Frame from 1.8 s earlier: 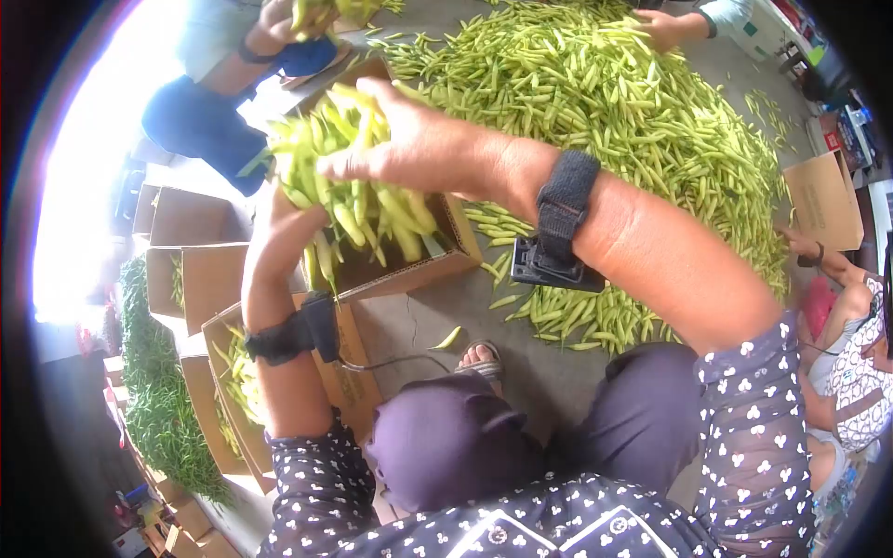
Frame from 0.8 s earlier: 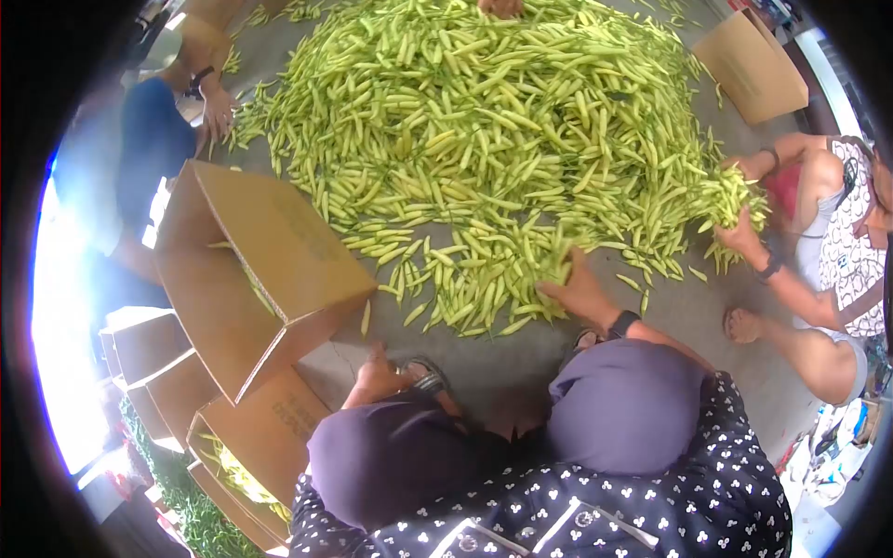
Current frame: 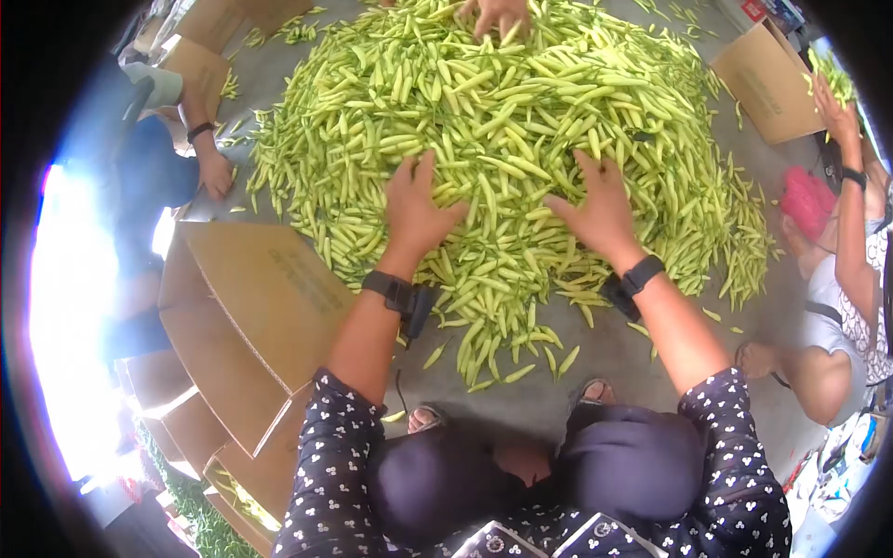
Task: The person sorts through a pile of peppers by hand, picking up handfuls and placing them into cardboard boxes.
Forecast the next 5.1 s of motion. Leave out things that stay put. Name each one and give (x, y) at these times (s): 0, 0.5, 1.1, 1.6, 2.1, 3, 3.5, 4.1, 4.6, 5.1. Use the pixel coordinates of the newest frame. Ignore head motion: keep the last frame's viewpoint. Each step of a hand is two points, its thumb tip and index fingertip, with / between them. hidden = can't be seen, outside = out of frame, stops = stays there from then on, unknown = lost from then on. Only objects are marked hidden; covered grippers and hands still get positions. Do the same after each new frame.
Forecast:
handful of light green peppers: hidden hidden (543, 276) (525, 262) (531, 275) (121, 407) (226, 409) hidden hidden hidden
left hand: (459, 205)/(428, 153) (507, 295)/(494, 236) (494, 288)/(443, 242) (533, 306)/(487, 219) (539, 323)/(517, 245) (173, 410)/(111, 345) (195, 387)/(190, 366) (459, 388)/(439, 319) (526, 318)/(484, 266) (466, 225)/(399, 185)
right hand: (551, 202)/(581, 155) (519, 301)/(531, 242) (621, 252)/(663, 251) (543, 254)/(578, 223) (545, 264)/(554, 234) (105, 395)/(97, 310) (352, 276)/(375, 212) (583, 350)/(609, 319) (538, 297)/(554, 261) (667, 221)/(690, 224)

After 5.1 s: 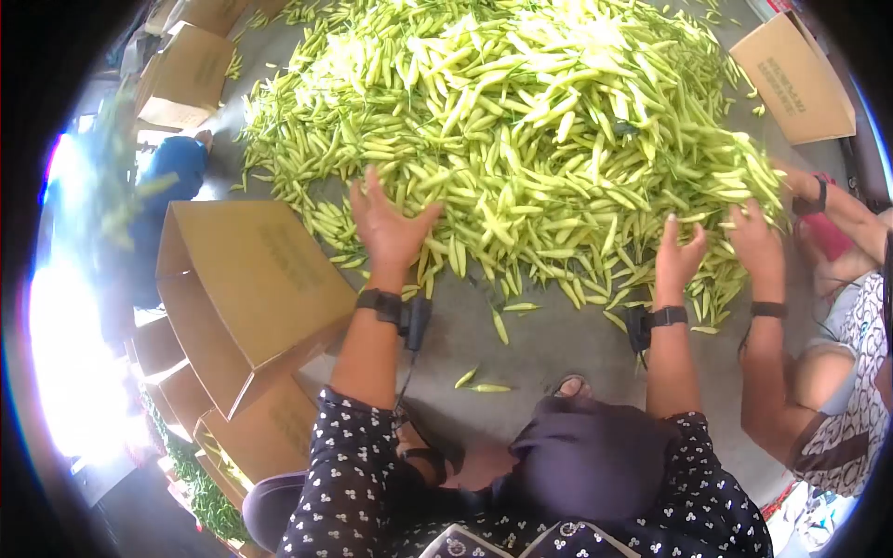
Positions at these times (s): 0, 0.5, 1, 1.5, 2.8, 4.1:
handful of light green peppers: hidden hidden (534, 216) (554, 220) (135, 302) (216, 300)
left hand: (437, 206)/(370, 166) (482, 212)/(419, 168) (511, 238)/(449, 178) (548, 262)/(484, 188) (150, 435)/(99, 325) (438, 321)/(421, 264)
right hand: (664, 212)/(693, 217) (604, 204)/(637, 195) (567, 214)/(618, 190) (581, 208)/(608, 175) (93, 386)/(81, 301) (575, 332)/(622, 298)

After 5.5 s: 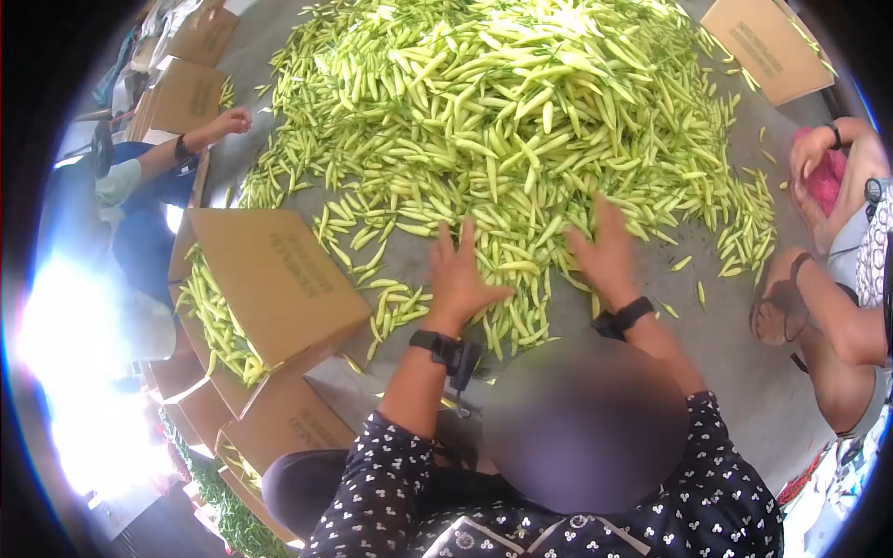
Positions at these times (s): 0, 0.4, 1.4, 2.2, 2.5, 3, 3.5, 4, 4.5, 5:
handful of light green peppers: (530, 251) (521, 235) (428, 218) (161, 357) (168, 319) (431, 239) (417, 306) (427, 317) hidden hidden
left hand: (508, 287)/(468, 216) (518, 262)/(479, 193) (451, 268)/(387, 181) (189, 360)/(141, 338) (211, 343)/(142, 295) (448, 283)/(406, 226) (422, 330)/(409, 286) (431, 345)/(420, 297) (359, 363)/(357, 350) (204, 399)/(198, 389)
right hand: (570, 233)/(598, 197) (528, 238)/(561, 191) (426, 216)/(421, 183) (150, 350)/(142, 334) (156, 310)/(150, 284) (423, 244)/(419, 222) (470, 241)/(469, 228) (465, 212)/(471, 208) (490, 144)/(482, 146) (249, 334)/(256, 293)

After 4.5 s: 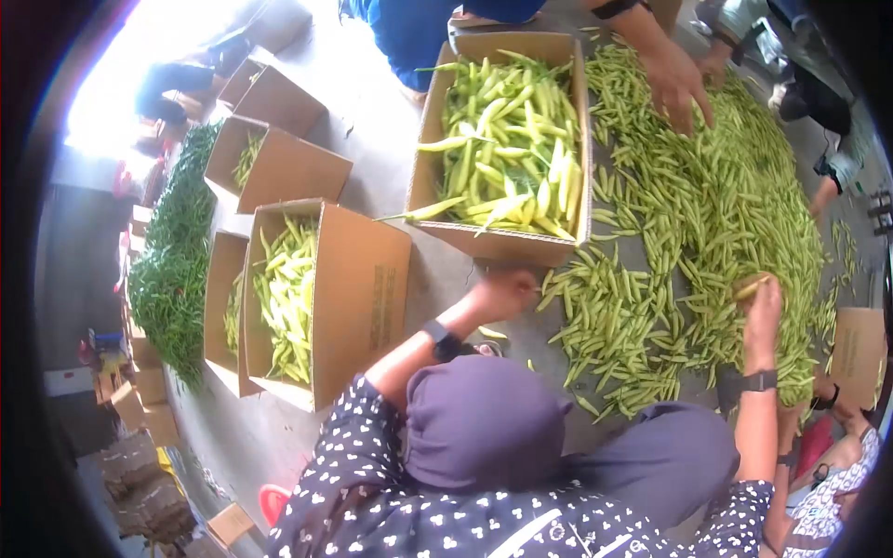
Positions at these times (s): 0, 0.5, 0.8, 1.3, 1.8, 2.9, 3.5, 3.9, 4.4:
open cardboard box: (502, 146) (502, 146) (502, 146) (502, 146) (502, 146) (502, 146) (504, 147) (506, 147) (468, 144)
single yellowish pepper: (751, 287) hidden hidden hidden (545, 165) (585, 167) (567, 177) (555, 183) (541, 192)
left hand: (529, 296)/(532, 283) (414, 159)/(416, 143) (516, 188)/(514, 177) (418, 154)/(419, 156) (471, 109)/(472, 114) (391, 274)/(381, 227) (465, 328)/(469, 309) (536, 278)/(546, 274) (528, 264)/(539, 256)
right hand: (757, 279)/(751, 275) (561, 186)/(581, 168) (575, 198)/(580, 178) (585, 209)/(582, 177) (521, 174)/(529, 171) (563, 180)/(584, 141) (580, 194)/(577, 166) (575, 206)/(571, 184) (538, 199)/(539, 175)

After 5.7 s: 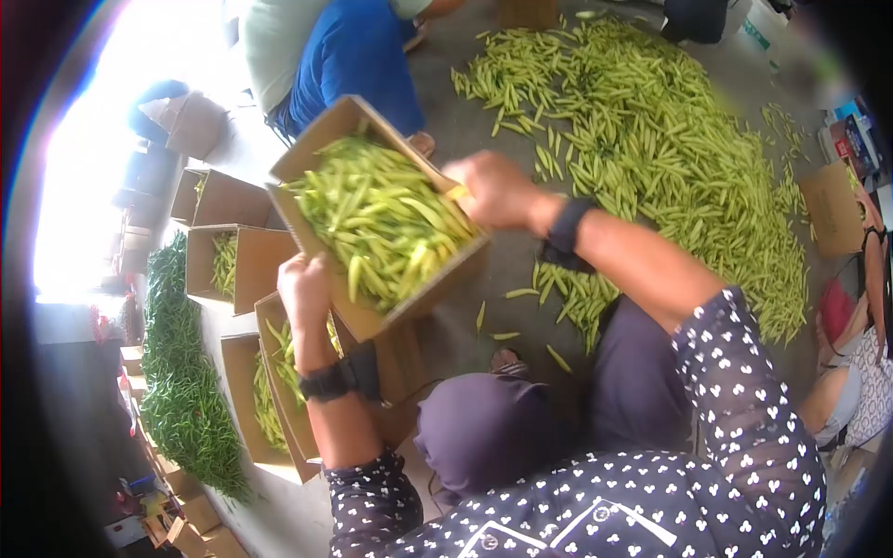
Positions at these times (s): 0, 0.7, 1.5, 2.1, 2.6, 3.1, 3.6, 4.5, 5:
single yellowish pepper: (456, 193) hidden hidden hidden (780, 304) hidden (787, 253) (775, 234) (778, 232)
left hand: (321, 257)/(326, 259) (472, 304)/(463, 277) (628, 205)/(618, 202) (631, 291)/(629, 280) (635, 249)/(642, 241) (637, 252)/(655, 244) (748, 204)/(750, 205) (769, 205)/(771, 191) (630, 170)/(649, 164)
right hand: (460, 192)/(449, 188) (672, 295)/(659, 285) (685, 330)/(678, 322) (692, 288)/(685, 274) (779, 290)/(770, 282) unknown

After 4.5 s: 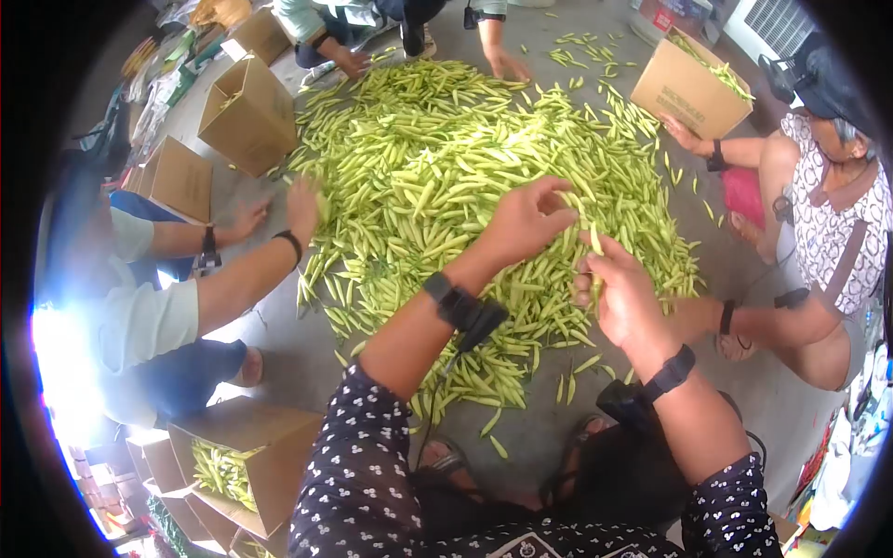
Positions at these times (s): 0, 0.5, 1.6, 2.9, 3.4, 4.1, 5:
single yellowish pepper: (596, 262) (594, 267) (593, 277) (583, 271) (572, 260) (589, 286) (592, 291)
left hand: (571, 222)/(569, 194) (404, 286)/(421, 261) (376, 281)/(383, 260) (405, 175)/(388, 159) (388, 185)/(385, 181) (505, 355)/(519, 322) (395, 283)/(401, 267)
right hand: (587, 257)/(576, 238) (587, 243)/(577, 237) (589, 240)/(573, 247) (576, 243)/(567, 248) (565, 237)/(557, 243) (583, 253)/(569, 258) (585, 258)/(571, 261)

